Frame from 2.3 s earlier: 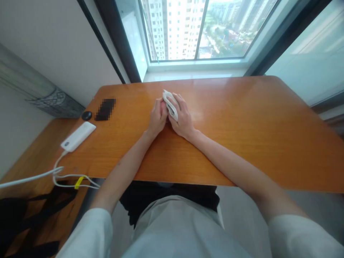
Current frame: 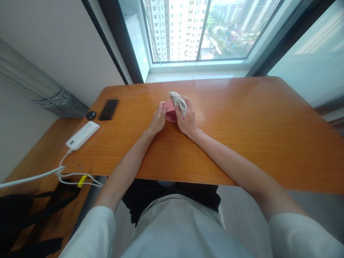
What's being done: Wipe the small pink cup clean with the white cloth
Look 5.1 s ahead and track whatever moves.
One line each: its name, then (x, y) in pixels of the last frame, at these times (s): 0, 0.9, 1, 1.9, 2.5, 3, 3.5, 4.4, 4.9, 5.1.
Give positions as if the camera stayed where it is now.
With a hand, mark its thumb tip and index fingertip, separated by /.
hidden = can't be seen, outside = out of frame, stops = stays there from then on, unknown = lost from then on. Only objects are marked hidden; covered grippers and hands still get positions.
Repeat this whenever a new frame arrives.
small pink cup: (171, 110) (168, 110) (168, 112) (167, 119) (167, 120) (167, 120) (167, 120) stops
white cloth: (179, 103) (173, 106) (171, 107) (167, 110) (166, 111) (167, 111) (166, 111) stops
left hand: (164, 105)/(169, 104) (168, 107)/(170, 101) (167, 107)/(169, 103) (167, 106)/(164, 113) (166, 109)/(163, 117) (164, 108)/(164, 113) (167, 112)/(165, 116) (165, 107)/(163, 113) (168, 104)/(166, 108) (167, 107)/(165, 112)
right hand: (177, 106)/(175, 95) (170, 113)/(169, 98) (167, 116)/(165, 100) (163, 121)/(157, 107) (161, 122)/(157, 107) (164, 121)/(159, 105) (163, 122)/(158, 106) (165, 120)/(157, 108) (164, 123)/(155, 113) (165, 121)/(156, 111)

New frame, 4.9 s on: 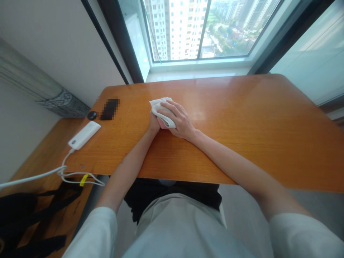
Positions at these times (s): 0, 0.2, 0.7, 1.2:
left hand: (168, 103)/(166, 107) (167, 106)/(165, 111) (169, 106)/(167, 107) (179, 117)/(176, 106)
right hand: (164, 122)/(155, 112) (165, 120)/(156, 111) (163, 122)/(156, 111) (161, 129)/(151, 116)

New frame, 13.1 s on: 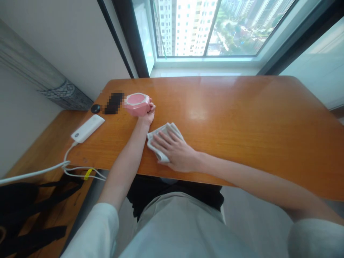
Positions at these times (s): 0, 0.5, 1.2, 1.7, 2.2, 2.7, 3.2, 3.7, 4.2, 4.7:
small pink cup: (137, 104) (141, 103) (170, 114) (172, 112) (180, 120) (178, 114) (182, 115) stops
white cloth: (165, 141) (165, 190) (184, 113) (184, 114) (185, 109) (183, 125) (186, 123) (185, 122) (184, 120) (182, 116)
left hand: (144, 97)/(147, 94) (148, 95)/(150, 95) (172, 102)/(167, 108) (170, 100)/(167, 106) (179, 109)/(178, 111) (175, 105)/(177, 100) (183, 111)/(184, 108) (178, 107)/(185, 99) (182, 109)/(187, 103) (177, 107)/(184, 100)
right hand: (158, 162)/(151, 143) (162, 186)/(160, 189) (181, 107)/(171, 105) (187, 106)/(173, 106) (190, 103)/(178, 108) (183, 105)/(179, 108) (188, 103)/(176, 106) (190, 102)/(181, 104) (189, 102)/(180, 105) (188, 104)/(178, 105)

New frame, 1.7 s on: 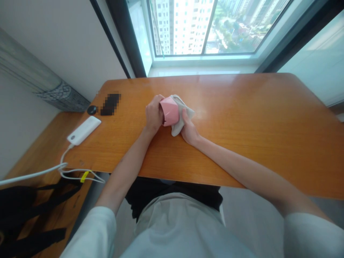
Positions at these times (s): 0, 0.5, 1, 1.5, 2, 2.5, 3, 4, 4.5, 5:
small pink cup: (169, 112) (177, 120) (175, 114) (179, 115) (180, 114) (180, 115) (178, 114) (178, 115) (174, 107) (165, 104)
white cloth: (182, 114) (182, 109) (180, 125) (184, 123) (183, 122) (182, 120) (180, 116) (184, 112) (190, 99) (170, 104)
left hand: (167, 100)/(165, 106) (176, 109)/(175, 111) (172, 106)/(174, 100) (181, 111)/(181, 108) (175, 108)/(182, 99) (178, 110)/(184, 103) (174, 107)/(181, 100) (176, 111)/(177, 104) (172, 109)/(171, 103) (161, 98)/(160, 101)
right hand: (184, 106)/(170, 106) (187, 103)/(175, 108) (181, 105)/(176, 108) (185, 102)/(173, 106) (187, 102)/(178, 104) (187, 102)/(178, 105) (186, 104)/(175, 105) (188, 102)/(175, 106) (189, 105)/(182, 96) (174, 122)/(159, 105)

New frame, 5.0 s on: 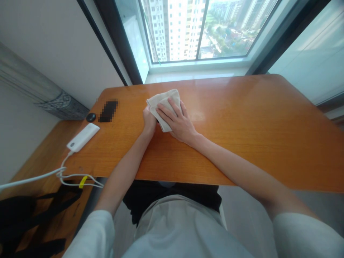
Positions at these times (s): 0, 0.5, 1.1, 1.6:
small pink cup: (160, 109) (151, 106) (167, 110) (174, 112)
white cloth: (164, 108) (164, 114) (184, 109) (188, 109)
left hand: (156, 103)/(156, 106) (152, 106)/(147, 104) (166, 107)/(161, 101) (179, 124)/(170, 103)
right hand: (170, 125)/(154, 110) (163, 129)/(156, 124) (181, 104)/(178, 99) (184, 104)/(182, 103)

